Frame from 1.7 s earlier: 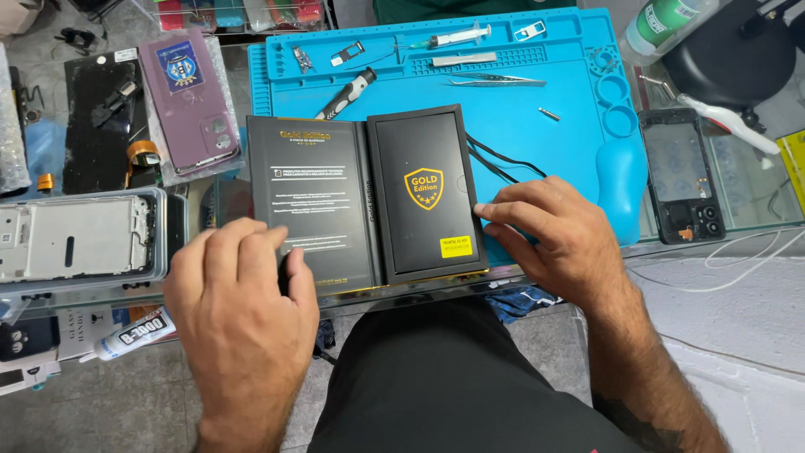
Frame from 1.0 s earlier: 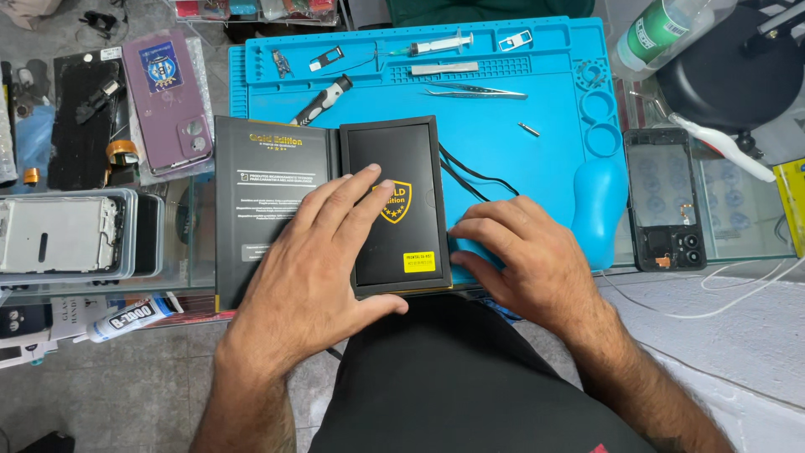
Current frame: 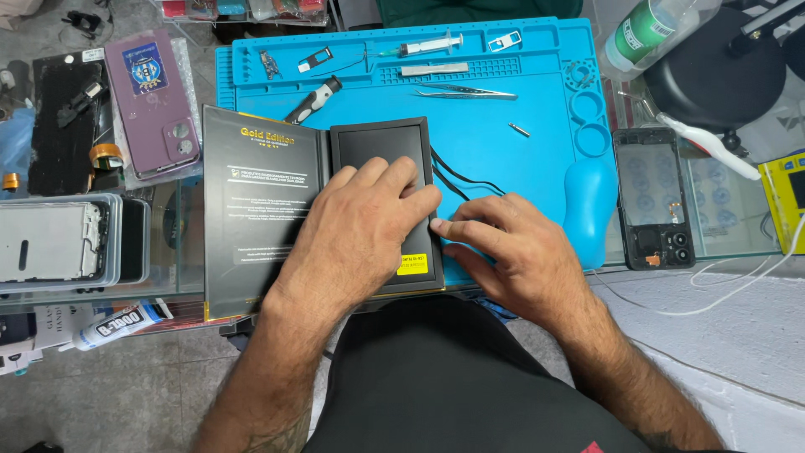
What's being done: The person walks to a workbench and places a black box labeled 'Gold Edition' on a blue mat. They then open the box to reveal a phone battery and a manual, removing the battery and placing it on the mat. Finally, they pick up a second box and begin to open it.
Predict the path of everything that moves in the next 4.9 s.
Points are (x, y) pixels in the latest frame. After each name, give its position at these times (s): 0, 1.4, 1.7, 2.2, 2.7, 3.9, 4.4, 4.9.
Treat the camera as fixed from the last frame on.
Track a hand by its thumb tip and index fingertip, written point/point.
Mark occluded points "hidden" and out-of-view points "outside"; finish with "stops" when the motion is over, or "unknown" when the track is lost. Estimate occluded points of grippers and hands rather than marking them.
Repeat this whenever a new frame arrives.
slim black Gold Edition box with yellow sticker: (384, 204) (384, 206) (382, 204) (382, 204) (381, 204) (321, 200) (384, 205) (483, 200)
left hand: (382, 214)/(419, 213) (428, 183)/(427, 189) (329, 180)/(349, 188) (381, 214)/(415, 210) (440, 202)/(451, 207) (311, 202)/(310, 169) (364, 206)/(357, 188) (441, 278)/(451, 227)
right hand: (452, 244)/(439, 227) (472, 227)/(435, 224) (474, 231)/(434, 225) (475, 229)/(436, 225) (476, 230)/(439, 228) (467, 230)/(430, 222) (461, 243)/(456, 181) (521, 257)/(478, 180)

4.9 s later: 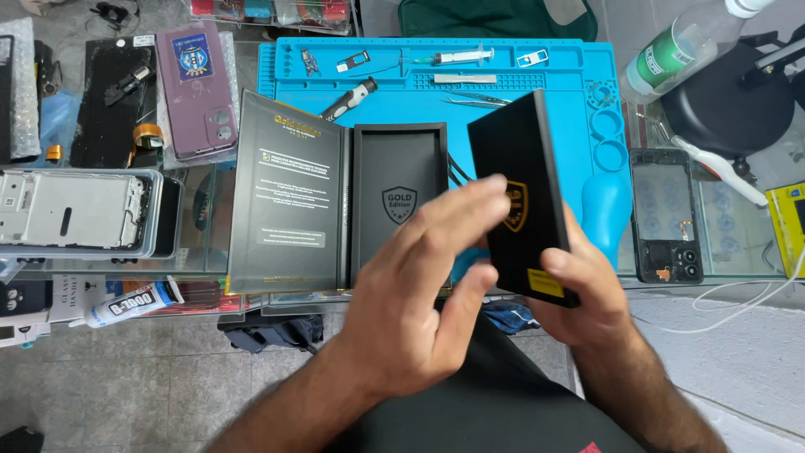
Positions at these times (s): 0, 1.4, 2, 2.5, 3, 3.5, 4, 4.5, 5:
black book-style Gold Edition box with elastic strap: (345, 201) (398, 218) (393, 235) (390, 291) (387, 247) (357, 185) (358, 180) (352, 186) (352, 199)
slim black Gold Edition box with yellow sticker: (519, 201) (557, 203) stops
left hand: (483, 267)/(498, 219) (416, 297)/(427, 243) (371, 312)/(393, 274) (385, 357)/(398, 345) (397, 309)/(421, 291) (381, 253)/(396, 212) (378, 245)/(399, 205) (367, 249)/(389, 208) (358, 277)/(380, 235)
right hand: (552, 257)/(510, 185) (591, 222)/(578, 197) (492, 243)/(512, 172) (511, 187)/(494, 196) (458, 248)/(456, 250) (412, 313)/(418, 283) (436, 318)/(432, 282) (444, 329)/(419, 316) (428, 281)/(417, 247)

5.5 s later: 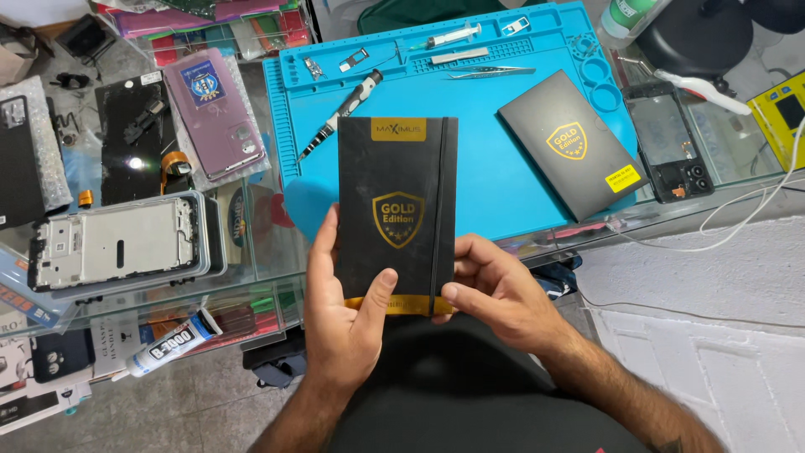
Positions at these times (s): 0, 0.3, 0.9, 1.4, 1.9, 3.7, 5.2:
black book-style Gold Edition box with elastic strap: (398, 216) (394, 233) (395, 276) (331, 362) outside hidden hidden
slim black Gold Edition box with yellow sticker: (571, 143) (571, 143) (571, 143) (571, 143) (571, 143) (571, 143) (461, 173)
left hand: (388, 272)/(329, 212) (389, 296)/(329, 239) (389, 346)/(323, 304) (344, 426)/(278, 410) outside (182, 344)/(160, 337) (522, 233)/(456, 164)
right hand: (444, 287)/(433, 265) (429, 317)/(422, 285) (436, 352)/(428, 339) (405, 406)/(401, 398) (288, 433)/(286, 419) (612, 213)/(628, 183) (521, 180)/(509, 167)

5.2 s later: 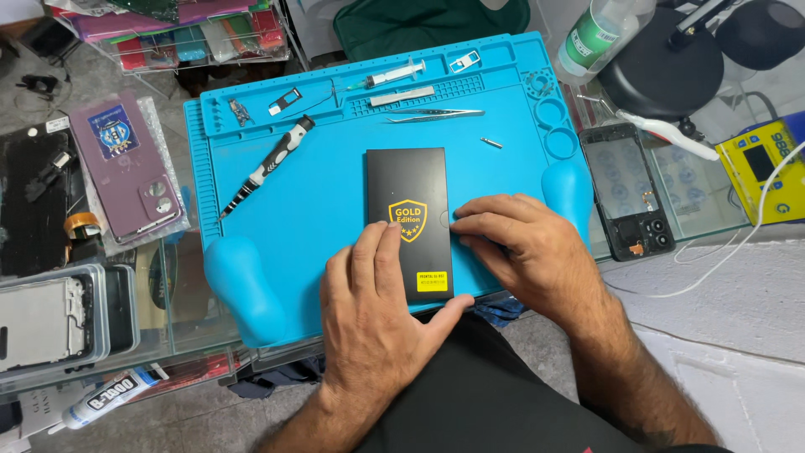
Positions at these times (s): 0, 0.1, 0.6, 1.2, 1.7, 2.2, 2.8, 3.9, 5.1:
slim black Gold Edition box with yellow sticker: (409, 224) (410, 223) (402, 219) (390, 209) (403, 210) (402, 219) (399, 220) (390, 207) (391, 211)
left hand: (468, 297)/(393, 227) (464, 288)/(391, 225) (463, 279)/(382, 219) (432, 280)/(375, 223) (460, 289)/(385, 226) (395, 261)/(345, 204) (382, 251)/(343, 195) (375, 251)/(333, 197) (372, 253)/(335, 202)
right hand: (468, 239)/(454, 226) (472, 237)/(455, 226) (473, 237)/(450, 225) (451, 250)/(442, 222) (450, 249)/(448, 238) (458, 240)/(438, 240) (458, 244)/(436, 208) (461, 244)/(434, 229) (461, 252)/(437, 234)

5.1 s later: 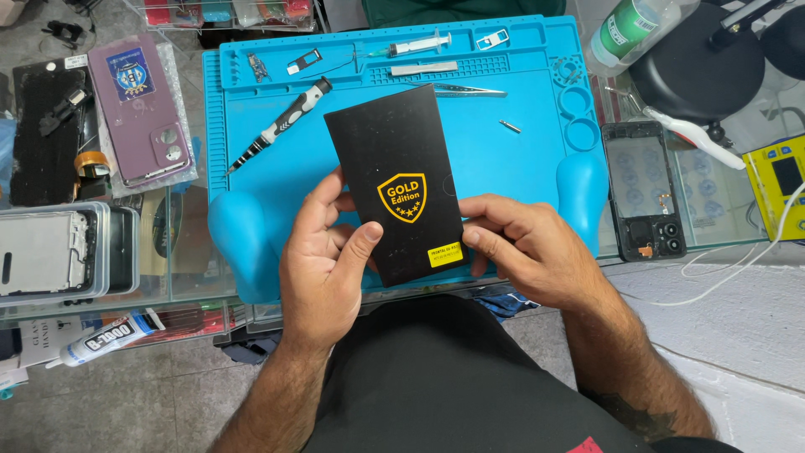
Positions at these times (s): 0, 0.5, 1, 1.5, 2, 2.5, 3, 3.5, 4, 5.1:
slim black Gold Edition box with yellow sticker: (399, 189) (398, 190) (427, 207) (413, 219) (381, 206) (400, 199) (398, 185) (433, 218) (418, 225) (415, 235)
left hand: (375, 225)/(343, 171) (376, 226)/(341, 174) (383, 242)/(373, 205) (397, 255)/(371, 195) (433, 282)/(369, 119) (372, 155)/(395, 122) (460, 207)/(336, 111) (470, 240)/(415, 143) (478, 240)/(424, 146) (470, 253)/(447, 156)
right hand: (465, 234)/(442, 214) (465, 235)/(440, 216) (465, 231)/(449, 216) (456, 250)/(485, 257) (419, 281)/(417, 250) (420, 249)/(430, 230) (413, 268)/(430, 257) (499, 204)/(483, 186) (495, 217)/(470, 182) (485, 218)/(481, 219)

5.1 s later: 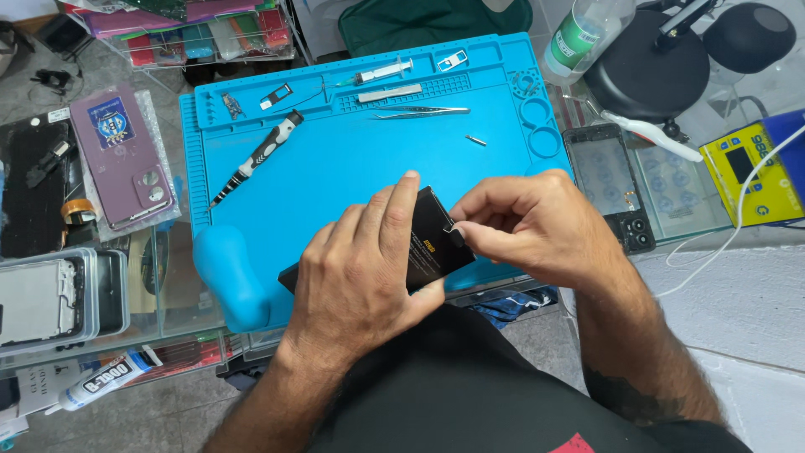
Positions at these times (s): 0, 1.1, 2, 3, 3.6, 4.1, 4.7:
slim black Gold Edition box with yellow sticker: (390, 252) (406, 253) (389, 257) (345, 239) (335, 243) (329, 248) (339, 255)
left hand: (445, 265)/(410, 175) (440, 293)/(415, 187) (436, 300)/(424, 190) (402, 272)/(408, 220) (391, 285)/(409, 173) (393, 286)/(385, 170) (393, 279)/(388, 182)
right hand: (456, 230)/(453, 231) (465, 222)/(459, 242) (453, 212)/(453, 227) (442, 236)/(436, 245) (431, 235)/(437, 243) (423, 238)/(424, 234) (423, 230)/(424, 235)

